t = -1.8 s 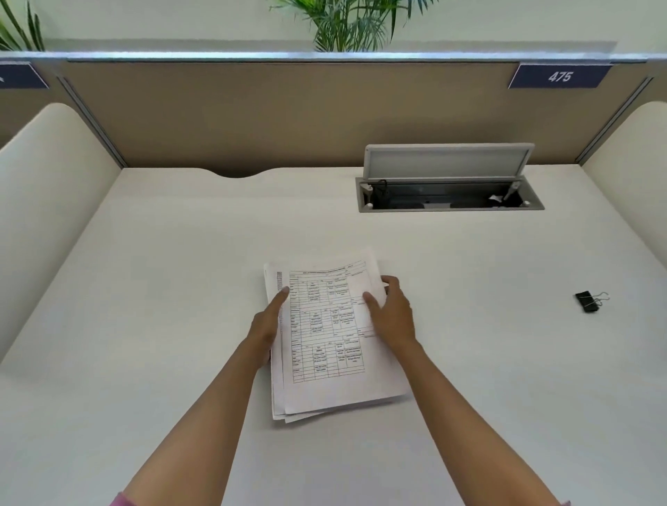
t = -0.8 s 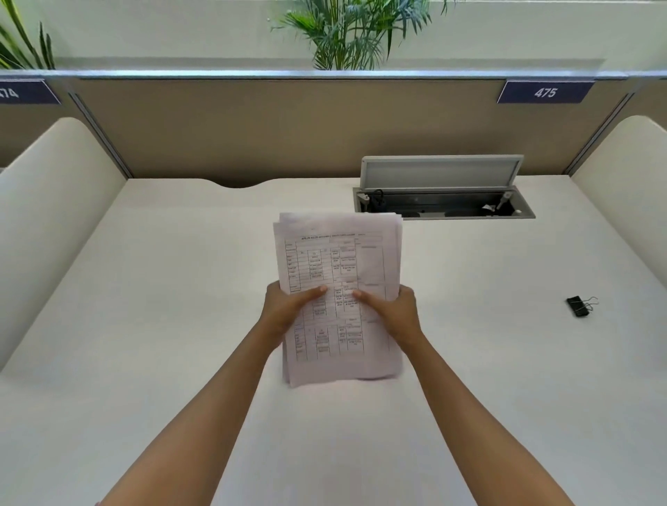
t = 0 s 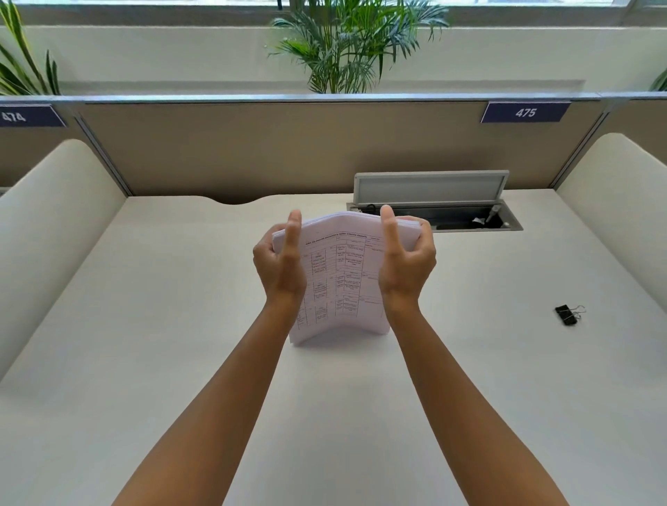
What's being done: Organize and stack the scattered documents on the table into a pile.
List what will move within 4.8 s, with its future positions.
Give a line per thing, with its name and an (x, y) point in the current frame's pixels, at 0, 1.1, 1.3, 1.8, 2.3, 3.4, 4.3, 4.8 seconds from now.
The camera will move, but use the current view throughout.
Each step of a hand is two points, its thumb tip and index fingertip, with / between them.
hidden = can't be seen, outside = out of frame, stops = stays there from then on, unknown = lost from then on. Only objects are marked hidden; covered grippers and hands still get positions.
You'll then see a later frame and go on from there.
stack of printed papers: (342, 276) (343, 278) (342, 273) (341, 278) (344, 277) (342, 283) (337, 333) (336, 332)
left hand: (295, 216)/(304, 242) (321, 261)/(314, 250) (321, 259)/(314, 247) (326, 276)/(318, 259) (328, 285)/(319, 265) (326, 290)/(317, 272) (322, 333)/(310, 330) (313, 319)/(285, 324)
right hand: (389, 212)/(396, 223) (357, 279)/(369, 255) (357, 277)/(366, 254) (354, 297)/(363, 270) (356, 305)/(364, 277) (356, 304)/(364, 279) (347, 333)/(359, 325) (361, 321)/(384, 316)

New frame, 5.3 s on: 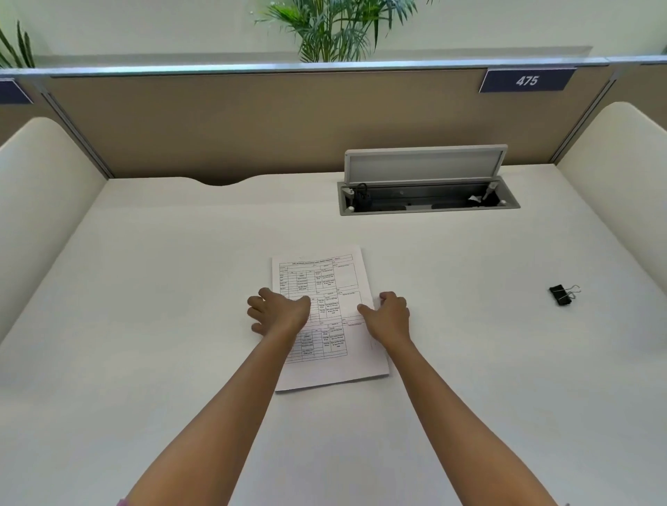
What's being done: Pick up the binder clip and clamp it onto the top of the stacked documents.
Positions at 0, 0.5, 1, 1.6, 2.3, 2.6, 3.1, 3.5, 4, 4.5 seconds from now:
black binder clip: (562, 295) (562, 295) (567, 289) (532, 290) (363, 272) (323, 265) (305, 264) (305, 243) (302, 249) (307, 250)
left hand: (303, 302)/(269, 298) (383, 281)/(355, 261) (433, 286)/(411, 263) (424, 290)/(410, 269) (358, 260)/(357, 257) (328, 262)/(327, 260) (308, 260)/(314, 257) (294, 280)/(262, 258) (293, 296)/(254, 268) (294, 291)/(271, 274)
right hand: (361, 305)/(383, 296) (452, 292)/(467, 286) (551, 295)/(585, 292) (548, 289)/(546, 288) (371, 266)/(369, 265) (336, 264)/(336, 265) (315, 267)/(316, 257) (314, 246)/(318, 240) (309, 255)/(317, 246) (315, 257)/(322, 250)

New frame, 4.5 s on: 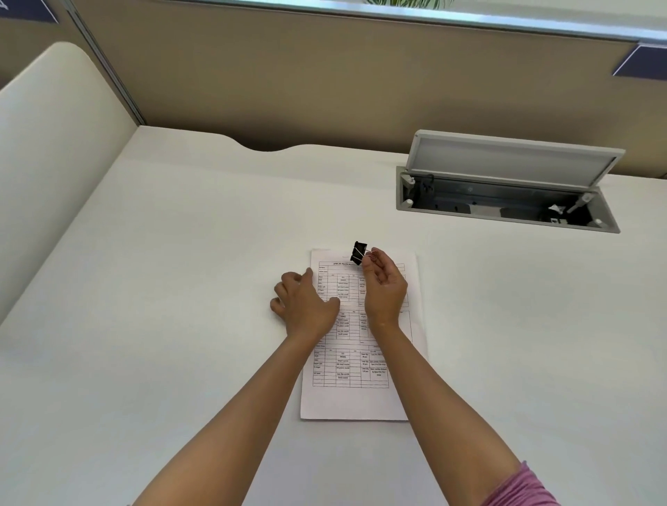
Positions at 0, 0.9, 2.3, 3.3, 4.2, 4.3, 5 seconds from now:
stack of printed papers: (362, 333) (364, 330) (364, 332) (369, 332) (367, 338) (365, 340) (352, 320)
black binder clip: (359, 254) (362, 251) (337, 239) (334, 249) (347, 247) (350, 249) (452, 259)
left hand: (335, 297)/(310, 271) (338, 272)/(297, 267) (317, 259)/(326, 264) (319, 246)/(319, 253) (321, 257)/(321, 255) (321, 258)/(321, 255) (305, 244)/(306, 239)
right hand: (365, 261)/(373, 252) (368, 260)/(375, 253) (345, 235)/(344, 226) (336, 243)/(335, 235) (354, 245)/(354, 234) (356, 246)/(355, 236) (448, 238)/(435, 243)

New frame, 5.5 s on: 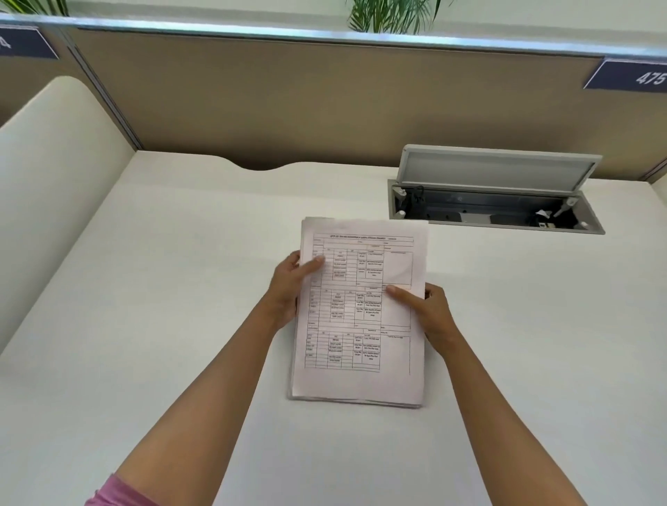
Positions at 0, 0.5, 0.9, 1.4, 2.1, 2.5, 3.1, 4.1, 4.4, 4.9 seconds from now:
stack of printed papers: (360, 311) (378, 252) (384, 271) (388, 285) (389, 289) (389, 294) (379, 341) (373, 352) (380, 380) (380, 389)
black binder clip: hidden hidden hidden hidden hidden hidden hidden hidden (415, 319) (409, 364)
left hand: (323, 260)/(322, 258) (344, 239)/(345, 227) (354, 263)/(352, 247) (364, 285)/(356, 260) (365, 315)/(357, 288) (363, 324)/(353, 296) (346, 308)/(346, 301) (318, 277)/(332, 276) (332, 294)/(346, 296) (328, 303)/(344, 308)
right hand: (388, 291)/(388, 286) (396, 259)/(407, 238) (406, 278)/(417, 249) (405, 298)/(416, 264) (401, 322)/(412, 287) (400, 326)/(412, 296) (405, 332)/(399, 321) (462, 298)/(459, 310) (412, 302)/(410, 296) (395, 328)/(389, 324)

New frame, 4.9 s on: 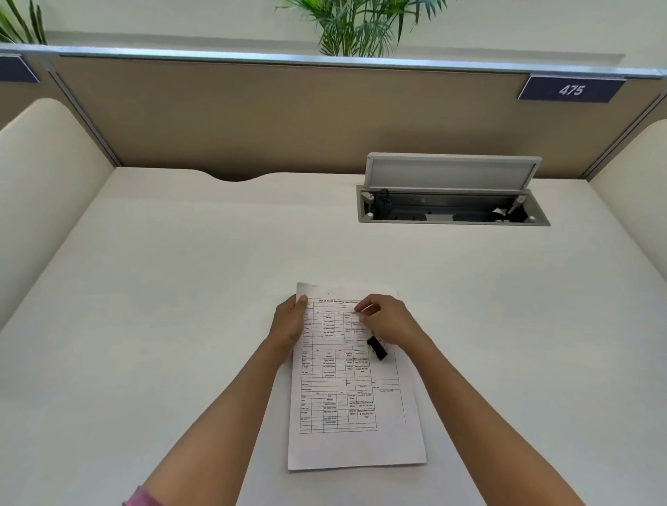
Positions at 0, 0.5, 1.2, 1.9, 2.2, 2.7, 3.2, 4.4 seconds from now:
black binder clip: (377, 347) (379, 346) (366, 331) (355, 330) (348, 322) (325, 277) (316, 285) (314, 287)
right hand: (363, 316)/(358, 312) (372, 350)/(384, 330) (366, 328)/(371, 333) (350, 323)/(362, 314) (349, 316)/(352, 307) (332, 270)/(330, 263) (318, 275)/(315, 270) (354, 269)/(370, 243)

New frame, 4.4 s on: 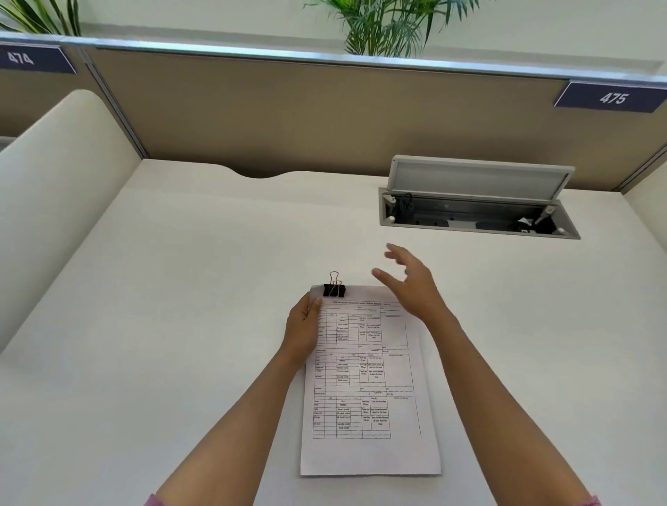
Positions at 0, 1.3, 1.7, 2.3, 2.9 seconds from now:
stack of printed papers: (367, 376) (334, 247) (329, 238) stops
black binder clip: (335, 289) (313, 195) (308, 188) stops
left hand: (318, 296)/(334, 294) (306, 270)/(293, 257) (303, 277)/(280, 252) (324, 291)/(295, 261) (320, 289)/(290, 261)
right hand: (376, 273)/(393, 247) (375, 268)/(373, 264) (363, 261)/(375, 244) (341, 291)/(364, 261) (344, 292)/(363, 264)

